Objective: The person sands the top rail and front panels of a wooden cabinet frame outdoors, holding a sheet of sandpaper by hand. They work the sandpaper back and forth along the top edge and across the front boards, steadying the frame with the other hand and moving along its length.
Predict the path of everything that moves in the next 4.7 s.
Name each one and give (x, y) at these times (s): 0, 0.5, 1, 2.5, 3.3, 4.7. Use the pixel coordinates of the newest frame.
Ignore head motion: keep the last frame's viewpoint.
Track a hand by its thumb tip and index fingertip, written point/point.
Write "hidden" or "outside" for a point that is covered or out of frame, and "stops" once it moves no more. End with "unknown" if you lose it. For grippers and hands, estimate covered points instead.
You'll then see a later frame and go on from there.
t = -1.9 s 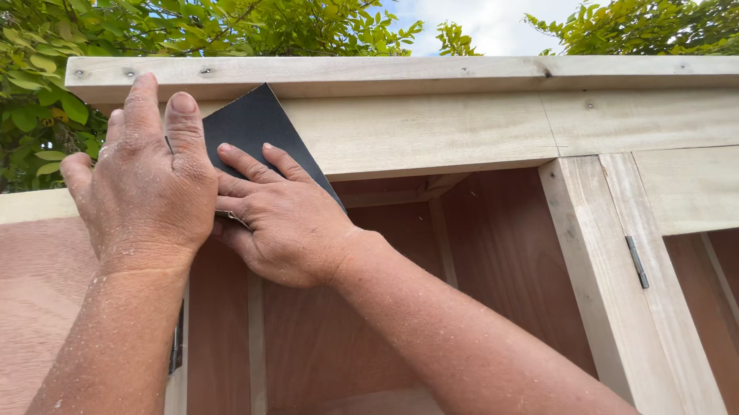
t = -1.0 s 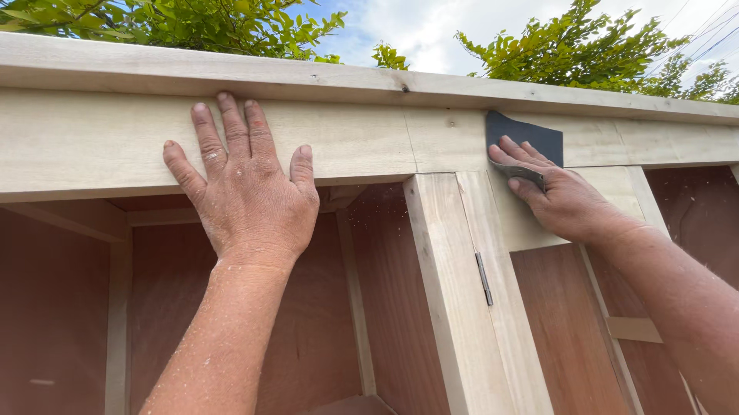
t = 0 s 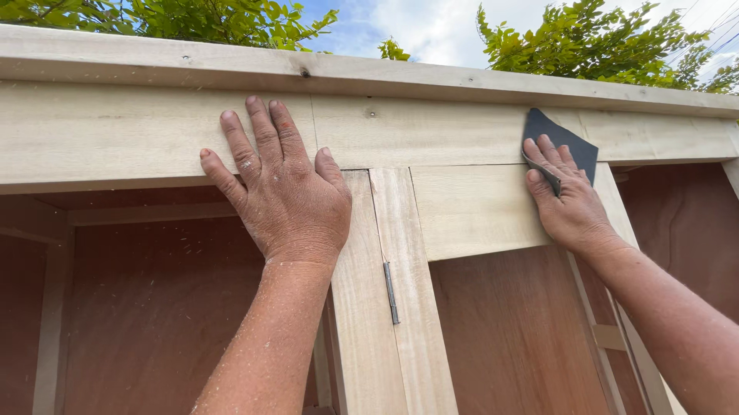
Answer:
dark grey sandpaper sheet: (559, 152) (480, 136) (465, 145) (390, 192) (372, 166) (424, 202)
left hand: (324, 157)/(271, 107) (319, 157)/(267, 106) (309, 156)/(268, 99) (291, 165)/(274, 115) (284, 155)/(275, 119) (337, 159)/(313, 117)
right hand: (521, 164)/(520, 133) (452, 166)/(436, 132) (445, 183)/(428, 151) (367, 241)/(343, 198) (349, 218)/(325, 177) (395, 248)/(375, 204)

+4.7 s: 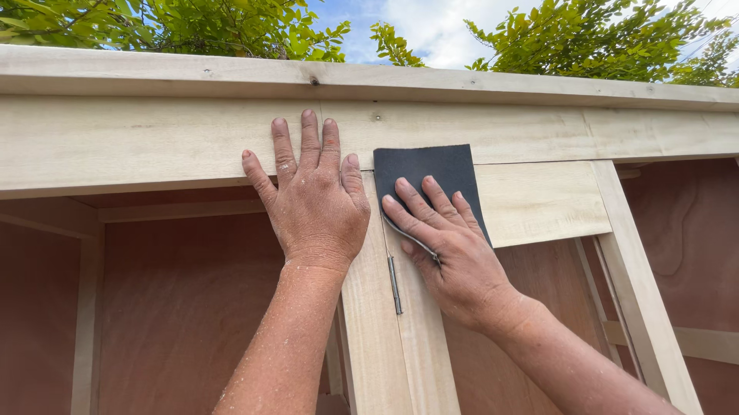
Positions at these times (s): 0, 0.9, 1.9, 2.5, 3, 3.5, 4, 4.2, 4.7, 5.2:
dark grey sandpaper sheet: (431, 201) (426, 198) (401, 197) (393, 270) (387, 282) (382, 275) (370, 232) (370, 307) (391, 375) (394, 382)
left hand: (349, 161)/(327, 122) (326, 186)/(312, 139) (302, 181)/(313, 164) (300, 162)/(311, 158) (295, 160)/(317, 158) (301, 159)/(308, 155) (312, 163)/(313, 158) (313, 163)/(320, 160) (308, 165)/(308, 153) (305, 170)/(305, 154)
right hand: (404, 243)/(385, 202) (390, 236)/(378, 193) (375, 244)/(347, 198) (376, 314)/(334, 265) (357, 329)/(318, 280) (360, 348)/(351, 307) (328, 300)/(337, 296) (334, 385)/(367, 369) outside outside

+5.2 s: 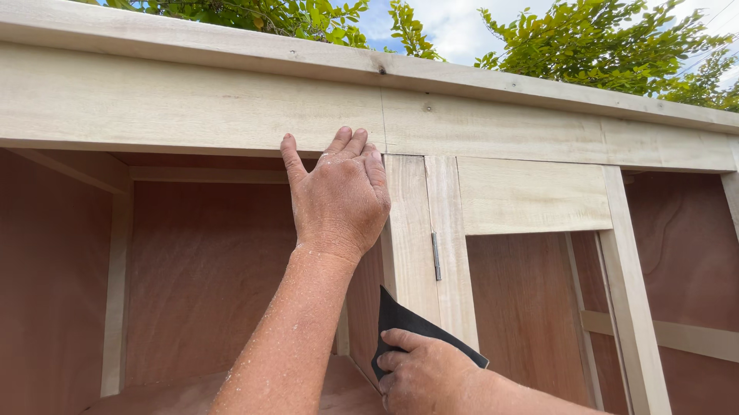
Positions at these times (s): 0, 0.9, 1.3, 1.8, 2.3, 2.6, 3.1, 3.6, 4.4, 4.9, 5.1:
dark grey sandpaper sheet: (421, 348) (419, 321) (416, 317) (445, 243) (571, 174) (501, 189) (482, 218) (487, 214) (549, 228) (485, 241) (512, 236)
left hand: (369, 154)/(361, 139) (365, 162)/(367, 149) (365, 156)/(364, 149) (364, 156)/(359, 145) (395, 172)/(364, 121) (413, 161)/(383, 112) (405, 163)/(379, 113) stops
right hand: outside/(392, 411) (385, 386)/(407, 370) (406, 363)/(366, 323) (425, 275)/(398, 226) (534, 168)/(538, 139) (484, 219)/(477, 186) (458, 257)/(452, 220) (461, 256)/(456, 220) (510, 250)/(514, 216) (461, 276)/(457, 243) (484, 266)/(478, 235)

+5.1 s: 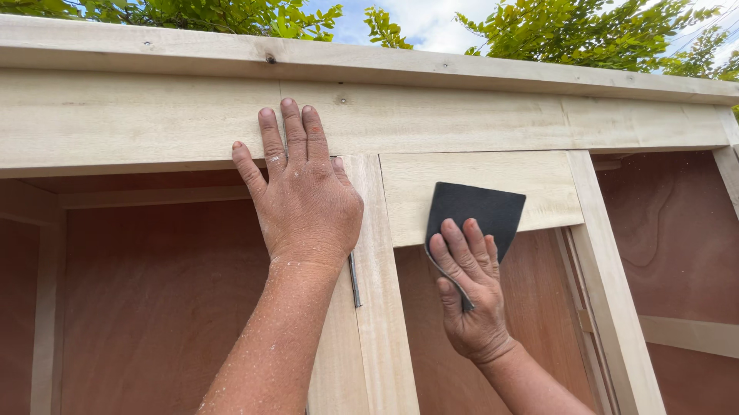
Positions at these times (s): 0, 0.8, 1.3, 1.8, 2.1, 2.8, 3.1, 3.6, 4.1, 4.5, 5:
dark grey sandpaper sheet: (473, 234) (425, 233) (466, 204) (509, 186) (513, 184) (545, 146) (416, 136) (391, 129) (428, 125) (242, 114) (499, 119)
left hand: (336, 162)/(304, 109) (331, 162)/(303, 109) (330, 163)/(304, 110) (330, 165)/(304, 111) (329, 163)/(306, 113) (327, 166)/(290, 114) (323, 160)/(284, 111) (303, 151)/(247, 95) (169, 145)/(141, 91) (147, 155)/(130, 102) (177, 152)/(142, 97)
right hand: (444, 272)/(435, 236) (400, 284)/(389, 245) (443, 236)/(437, 201) (465, 204)/(470, 170) (475, 214)/(474, 175) (489, 138)/(501, 106) (391, 176)/(381, 140) (338, 152)/(347, 114) (372, 126)/(383, 96) (214, 172)/(196, 126) (462, 117)/(468, 93)

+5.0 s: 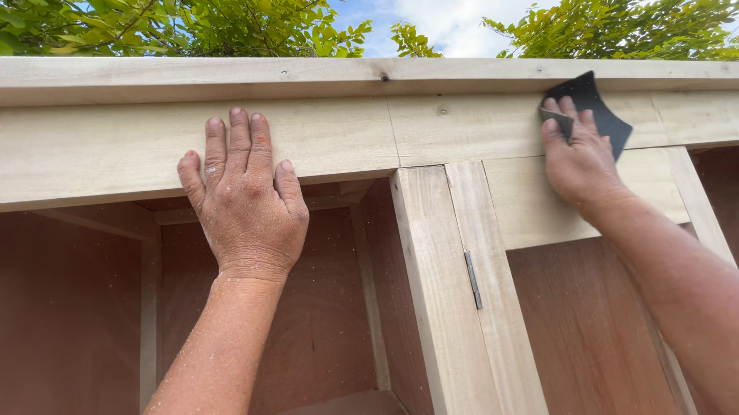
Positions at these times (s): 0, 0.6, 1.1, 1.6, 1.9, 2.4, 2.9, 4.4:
dark grey sandpaper sheet: (585, 119) (661, 131) (495, 117) (371, 122) (347, 89) (332, 62) (190, 172) (422, 137)
left hand: (285, 167)/(256, 118) (282, 168)/(255, 118) (276, 164)/(247, 116) (325, 173)/(345, 96) (307, 119)/(200, 16) (242, 109)/(171, 73) (208, 186)/(223, 145) (461, 162)/(466, 121)
right hand: (546, 119)/(547, 95) (623, 117)/(637, 93) (474, 157)/(456, 123) (357, 161)/(335, 122) (365, 132)/(346, 93) (401, 18)/(364, 12) (436, 91)/(436, 69) (515, 110)/(509, 82)

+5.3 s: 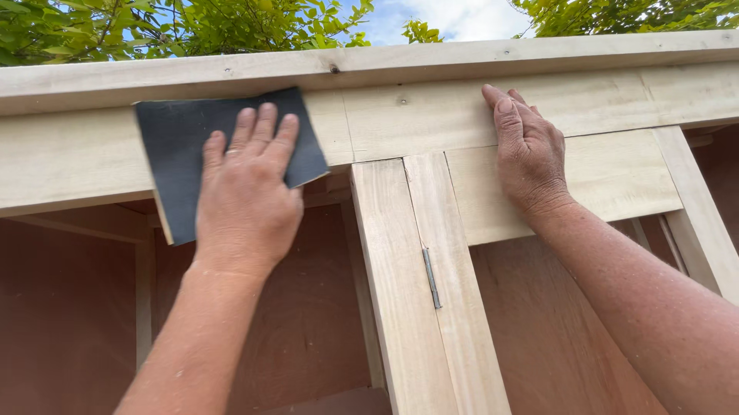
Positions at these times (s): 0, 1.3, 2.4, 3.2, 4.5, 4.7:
dark grey sandpaper sheet: (226, 156) (511, 123) (352, 148) (398, 139) (111, 167) (156, 166)
left hand: (296, 182)/(287, 112) (544, 147)/(549, 100) (403, 158)/(389, 99) (420, 164)/(440, 114) (195, 161)/(186, 118) (246, 142)/(215, 106)
right hand: (503, 98)/(487, 91) (620, 101)/(607, 80) (622, 87)/(608, 73) (551, 105)/(552, 81) (430, 145)/(427, 102) (432, 136)/(419, 104)

